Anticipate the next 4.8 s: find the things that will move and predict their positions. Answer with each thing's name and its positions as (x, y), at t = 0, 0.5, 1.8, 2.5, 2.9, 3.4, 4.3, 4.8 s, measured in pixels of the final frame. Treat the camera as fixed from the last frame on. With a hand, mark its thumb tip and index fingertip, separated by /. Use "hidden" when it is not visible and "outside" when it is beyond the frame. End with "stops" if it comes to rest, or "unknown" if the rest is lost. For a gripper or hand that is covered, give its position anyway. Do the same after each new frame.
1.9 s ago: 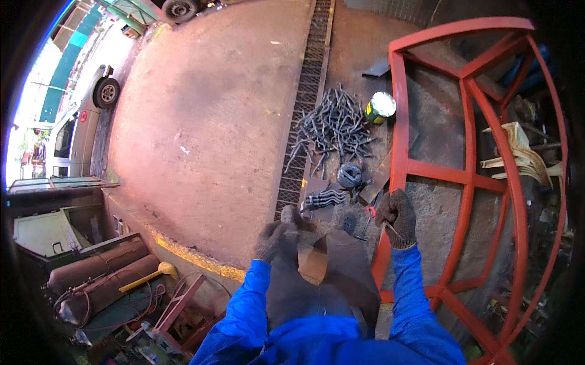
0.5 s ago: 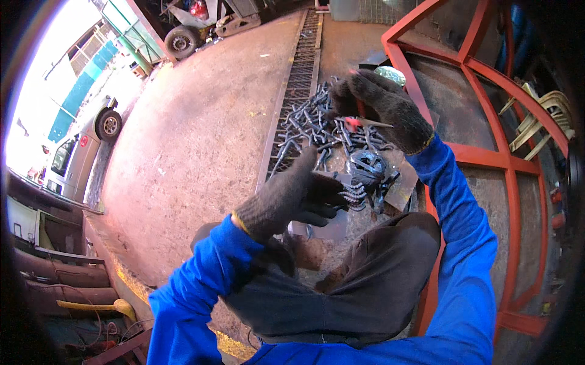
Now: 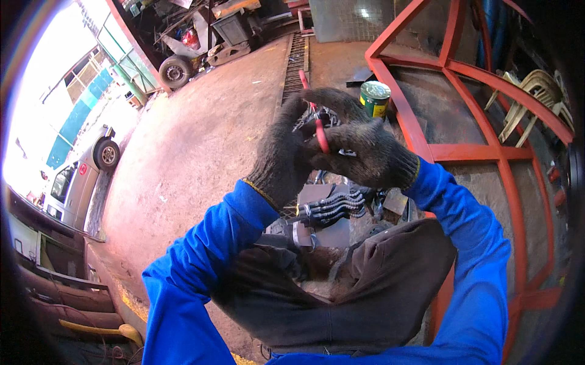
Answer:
red-handled scissors: (317, 123) (327, 127) (310, 204) (313, 164) (309, 187) (340, 237) (328, 224) (308, 231)
left hand: (301, 99)/(326, 105) (316, 135)/(317, 140) (293, 200)/(294, 197) (300, 237)/(298, 239) (284, 222)/(283, 224) (278, 230)/(274, 227) (279, 228)/(276, 225) (285, 230)/(278, 225)
right hand: (323, 160)/(313, 140) (331, 128)/(323, 130) (321, 210)/(314, 196) (316, 177)/(313, 174) (315, 197)/(309, 189) (365, 236)/(353, 226) (355, 226)/(341, 209) (336, 239)/(315, 219)

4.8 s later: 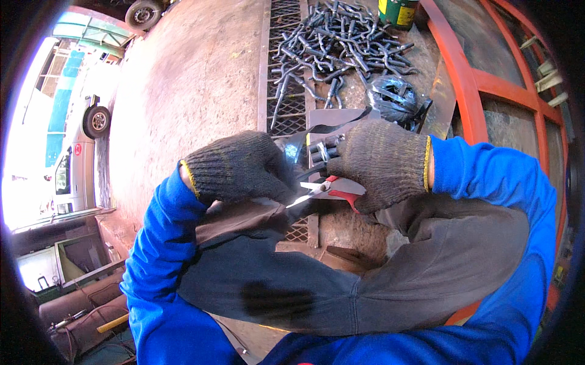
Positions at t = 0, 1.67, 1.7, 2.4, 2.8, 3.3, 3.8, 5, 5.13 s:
red-handled scissors: (326, 188) (319, 190) (319, 190) (397, 118) hidden hidden hidden hidden hidden
bundle of wavy metal rods: (327, 152) (327, 152) (327, 152) (327, 152) (327, 152) (362, 133) (336, 126) (346, 127) (342, 129)
strip of black plastic twine: (300, 139) (297, 137) (297, 137) (285, 129) (285, 129) hidden hidden hidden hidden
left hand: (290, 201)/(280, 188) (287, 192)/(285, 183) (287, 191)/(285, 182) (236, 134)/(224, 118) (301, 166)/(323, 135) (345, 177)/(354, 151) (346, 161)/(342, 131) (351, 171)/(349, 161) (353, 157)/(351, 155)
right hand: (366, 200)/(336, 169) (354, 203)/(329, 179) (353, 202)/(329, 179) (423, 137)/(409, 112) (413, 180)/(415, 169) (404, 169)/(408, 162) (373, 183)/(383, 181) (398, 164)/(401, 163) (393, 154)/(394, 154)

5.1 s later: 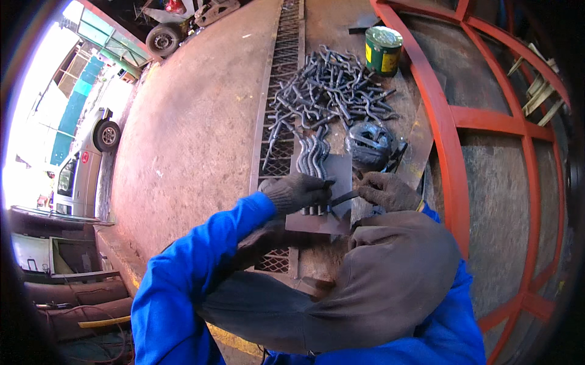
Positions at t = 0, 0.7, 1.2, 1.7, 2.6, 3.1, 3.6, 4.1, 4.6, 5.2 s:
left hand: (327, 194)/(327, 194) (344, 195)/(337, 199) (339, 191)/(331, 198) (336, 204)/(337, 186) (316, 209)/(330, 195) (313, 226)/(322, 217) (324, 208)/(331, 203) (320, 194)/(321, 197) (327, 198)/(325, 199) (336, 207)/(336, 191)
right hand: (361, 192)/(364, 192) (346, 184)/(344, 180) (345, 203)/(342, 201) (329, 206)/(326, 190) (340, 204)/(335, 195) (349, 204)/(352, 196) (341, 190)/(335, 194) (335, 183)/(331, 187) (347, 183)/(343, 193) (344, 188)/(338, 184)

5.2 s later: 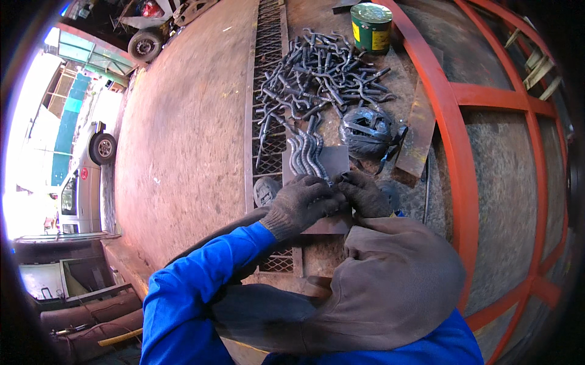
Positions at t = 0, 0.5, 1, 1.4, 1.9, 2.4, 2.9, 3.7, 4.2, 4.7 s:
left hand: (332, 208)/(332, 190) (330, 216)/(335, 195) (338, 206)/(335, 193) (330, 204)/(339, 190) (337, 196)/(342, 186) (338, 195)/(339, 184) (329, 191)/(332, 189) (329, 188)/(327, 178) (329, 186)/(328, 187) (332, 184)/(325, 180)
right hand: (340, 186)/(334, 181) (346, 183)/(340, 178) (348, 183)/(344, 175) (350, 175)/(342, 172) (353, 165)/(350, 174) (355, 201)/(353, 212) (355, 172)/(351, 181) (344, 187)/(338, 177) (339, 190)/(334, 180) (339, 189)/(342, 183)

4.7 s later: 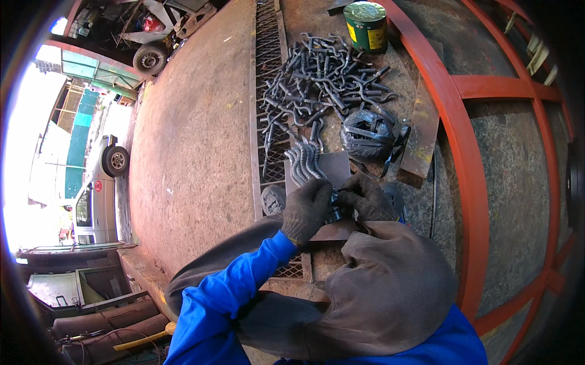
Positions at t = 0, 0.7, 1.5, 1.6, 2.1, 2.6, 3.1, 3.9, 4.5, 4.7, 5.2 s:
left hand: (332, 191)/(327, 186) (340, 203)/(334, 204) (341, 212)/(334, 185) (344, 212)/(337, 184) (337, 213)/(343, 200) (333, 221)/(333, 214) (333, 207)/(336, 203) (328, 212)/(331, 214) (327, 214)/(333, 213) (331, 208)/(335, 208) (332, 219)/(333, 218)
right hand: (341, 195)/(344, 189) (343, 192)/(344, 186) (341, 185)/(343, 185) (342, 183)/(344, 183) (343, 182)/(344, 184) (340, 182)/(345, 181) (349, 188)/(339, 186) (340, 197)/(339, 196) (352, 191)/(338, 197) (350, 191)/(339, 201) (336, 202)/(332, 205)

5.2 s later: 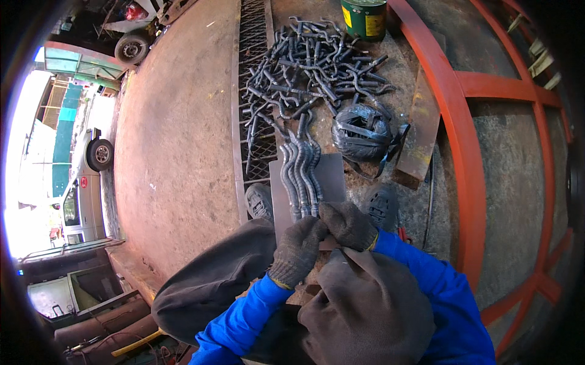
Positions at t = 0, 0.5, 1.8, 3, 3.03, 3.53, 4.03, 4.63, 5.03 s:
bundle of wavy metal rods: (301, 181) (309, 179) (352, 187) (312, 225) (312, 225) (312, 225) (352, 195) (338, 204) (312, 196)
strip of black plastic twine: hidden hidden hidden (335, 96) (339, 101) (354, 141) (386, 202) (364, 171) (368, 166)
left hand: (321, 227)/(322, 224) (308, 222)/(310, 225) (339, 202)/(347, 162) (295, 139)/(317, 149) (306, 148)/(323, 156) (330, 156)/(341, 163) (344, 185)/(349, 194) (359, 181)/(360, 188) (370, 190)/(373, 180)
right hand: (326, 210)/(321, 212) (319, 211)/(314, 216) (434, 151)/(414, 151) (428, 128)/(440, 122) (426, 130)/(442, 124) (370, 149)/(368, 144) (374, 288)/(364, 267) (365, 184)/(371, 173) (372, 147)/(379, 162)

